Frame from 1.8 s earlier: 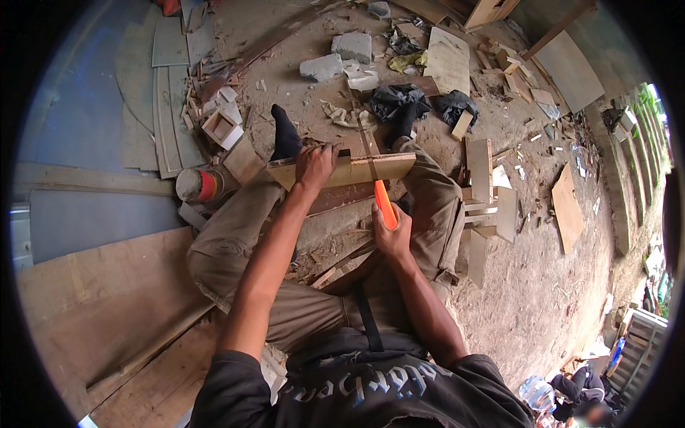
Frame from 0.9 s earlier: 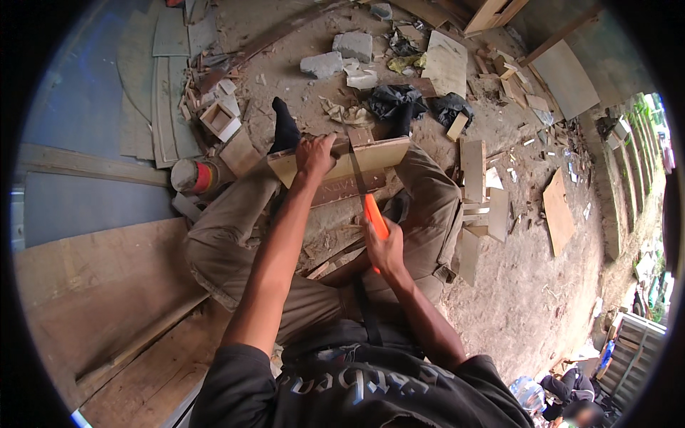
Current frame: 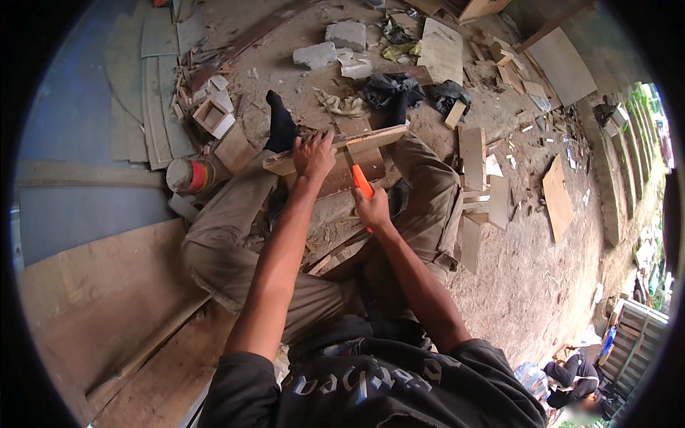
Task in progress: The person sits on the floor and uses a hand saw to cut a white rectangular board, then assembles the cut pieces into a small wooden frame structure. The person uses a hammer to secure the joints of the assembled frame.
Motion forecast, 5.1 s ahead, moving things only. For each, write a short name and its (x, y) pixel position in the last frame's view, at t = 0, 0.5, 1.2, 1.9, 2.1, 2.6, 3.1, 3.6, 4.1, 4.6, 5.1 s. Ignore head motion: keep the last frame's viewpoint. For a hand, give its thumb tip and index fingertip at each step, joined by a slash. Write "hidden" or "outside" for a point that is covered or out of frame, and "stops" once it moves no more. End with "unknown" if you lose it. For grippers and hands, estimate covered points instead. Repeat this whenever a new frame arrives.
hand saw with orange handle: (356, 169) (359, 167) (358, 170) (360, 159) (354, 168) (364, 177) (370, 168) (365, 169) (370, 171) (377, 170) (394, 182)
white notched board with tan back: (338, 148) (335, 141) (326, 127) (333, 134) (328, 136) (336, 157) (349, 137) (347, 140) (349, 142) (359, 137) (380, 150)
left hand: (334, 150)/(329, 137) (330, 137)/(323, 120) (320, 129)/(312, 116) (328, 132)/(318, 116) (323, 132)/(313, 115) (328, 142)/(312, 126) (348, 131)/(341, 113) (341, 141)/(332, 120) (347, 139)/(340, 120) (362, 133)/(358, 114) (384, 149)/(378, 133)
right hand: (354, 190)/(361, 193) (359, 187)/(364, 192) (358, 192)/(365, 198) (364, 178)/(369, 185) (354, 189)/(358, 189) (365, 195)/(371, 202) (365, 189)/(369, 193) (358, 186)/(363, 193) (369, 189)/(371, 197) (371, 191)/(375, 200) (384, 205)/(387, 215)

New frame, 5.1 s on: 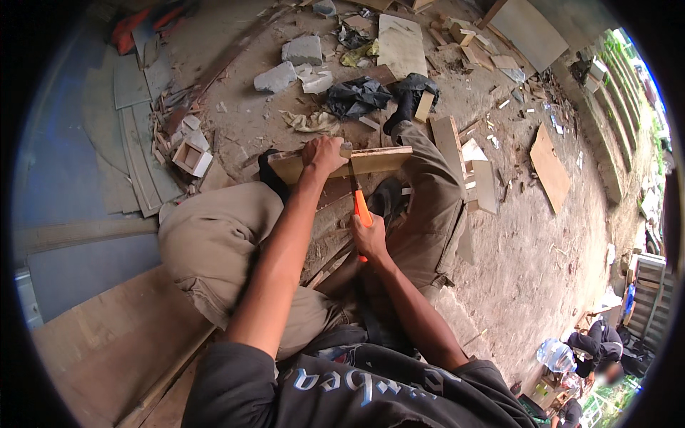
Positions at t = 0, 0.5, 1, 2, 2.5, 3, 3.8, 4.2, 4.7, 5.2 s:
hand saw with orange handle: (359, 193) (353, 185) (353, 187) (374, 187) (378, 186) (377, 174) (377, 153) (383, 165) (382, 154) (387, 161)
white notched board with tan back: (342, 162) (335, 159) (332, 156) (355, 154) (356, 150) stops
left hand: (346, 161)/(336, 145) (336, 154)/(328, 140) (336, 156)/(328, 136) (357, 153)/(355, 137) (358, 145)/(356, 128) (358, 136)/(353, 118) (366, 141)/(359, 122) stops
right hand: (353, 217)/(358, 226) (350, 209)/(356, 218) (352, 209)/(358, 217) (370, 211)/(375, 218) (373, 210)/(377, 217) (375, 197)/(379, 203) (373, 173)/(378, 183) (382, 187)/(384, 196) (381, 169)/(385, 181) (387, 178)/(388, 189)

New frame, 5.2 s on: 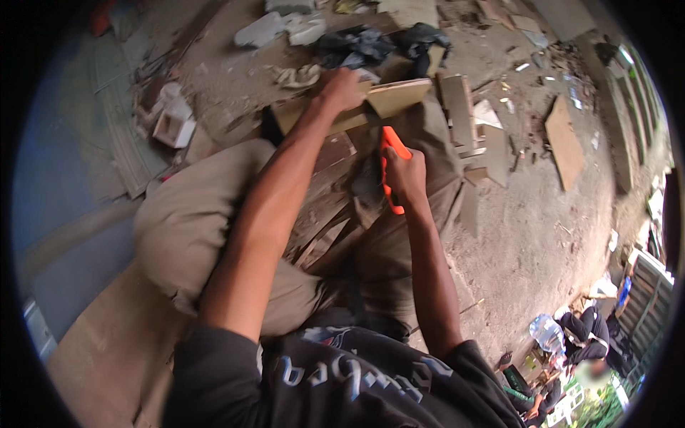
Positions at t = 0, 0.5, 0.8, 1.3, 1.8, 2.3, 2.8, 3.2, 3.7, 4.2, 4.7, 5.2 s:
hand saw with orange handle: (386, 131) (374, 137) (367, 142) (352, 158) (395, 30) (372, 113) (381, 123) (386, 125) (380, 122) (393, 118) (469, 142) (375, 177)
white notched board with tan back: (353, 106) (346, 104) (332, 84) (346, 129) (306, 135) (254, 146) (280, 148) (281, 148) (282, 152) (285, 145) (323, 122) (340, 134)
left hand: (360, 98)/(351, 80) (357, 88)/(336, 77) (318, 97)/(306, 76) (320, 154)/(328, 129) (291, 167)/(300, 147) (235, 194)/(243, 173) (275, 209)/(272, 182) (275, 144)/(264, 126) (270, 143)/(262, 141) (212, 147)/(217, 157) (246, 135)/(259, 148) (282, 136)/(287, 148)
right hand: (385, 151)/(387, 163) (372, 169)/(379, 176) (368, 185)/(373, 181) (343, 195)/(359, 196) (377, 120)/(388, 126) (383, 116)/(366, 122) (367, 151)/(368, 140) (371, 152)/(374, 140) (361, 160)/(368, 149) (378, 144)/(381, 140) (432, 175)/(435, 170) (369, 217)/(375, 216)

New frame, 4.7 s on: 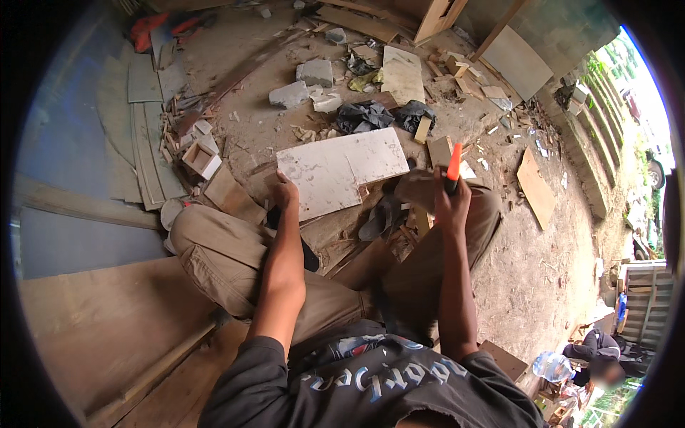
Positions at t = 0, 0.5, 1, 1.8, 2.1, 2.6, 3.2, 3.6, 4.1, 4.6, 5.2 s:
hand saw with orange handle: (457, 150) (392, 196) (383, 198) (378, 195) (377, 198) (380, 185) (381, 192) stops
white notched board with tan back: (341, 169) (353, 181) stops
left hand: (279, 169)/(283, 186) (307, 176)/(306, 190) (340, 181)/(332, 165) (350, 166)/(336, 156) (351, 167)/(338, 158) (350, 160)/(337, 152) stops
right hand: (437, 174)/(438, 174) (389, 224)/(392, 227) (381, 222)/(384, 227) (376, 210)/(383, 219) (376, 213)/(382, 220) (381, 200)/(384, 207) (383, 207)/(388, 215) stops

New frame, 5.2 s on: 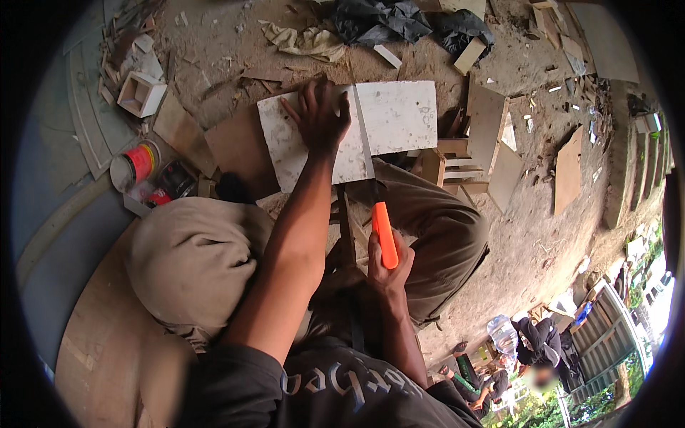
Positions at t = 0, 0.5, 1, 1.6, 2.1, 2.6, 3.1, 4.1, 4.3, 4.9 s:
hand saw with orange handle: (380, 203) (380, 208) (378, 210) (378, 203) (378, 180) (379, 203) (380, 170) (372, 167) (383, 235) (370, 237)
left hand: (349, 98)/(325, 81) (352, 95)/(328, 84) (352, 93)/(327, 84) (352, 91)/(328, 83) (354, 93)/(328, 85) (354, 92)/(327, 85) (356, 94)/(327, 85) (335, 91)/(326, 87) (340, 93)/(330, 84) (352, 91)/(327, 82)
right hand: (374, 235)/(378, 244) (375, 241)/(380, 250) (374, 239)/(377, 245) (374, 231)/(376, 238) (371, 219)/(376, 225) (373, 232)/(375, 235) (373, 210)/(376, 215) (371, 207)/(371, 205) (375, 270)/(376, 268) (362, 275)/(369, 275)

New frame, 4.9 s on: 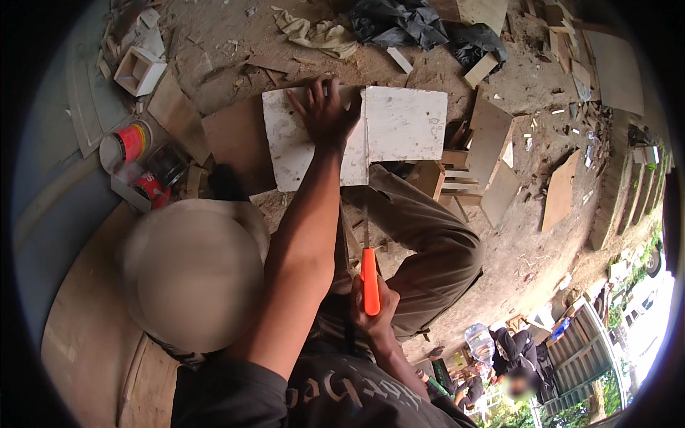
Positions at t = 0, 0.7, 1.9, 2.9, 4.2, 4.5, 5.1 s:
hand saw with orange handle: (367, 246) (368, 241) (380, 218) (381, 142) (386, 201) (382, 113) (378, 81)
right hand: (357, 284)/(362, 284) (356, 284)/(362, 287) (368, 263)/(372, 272) (377, 185)/(378, 194) (383, 229)/(382, 216) (379, 154)/(379, 159) (373, 128)/(374, 126)

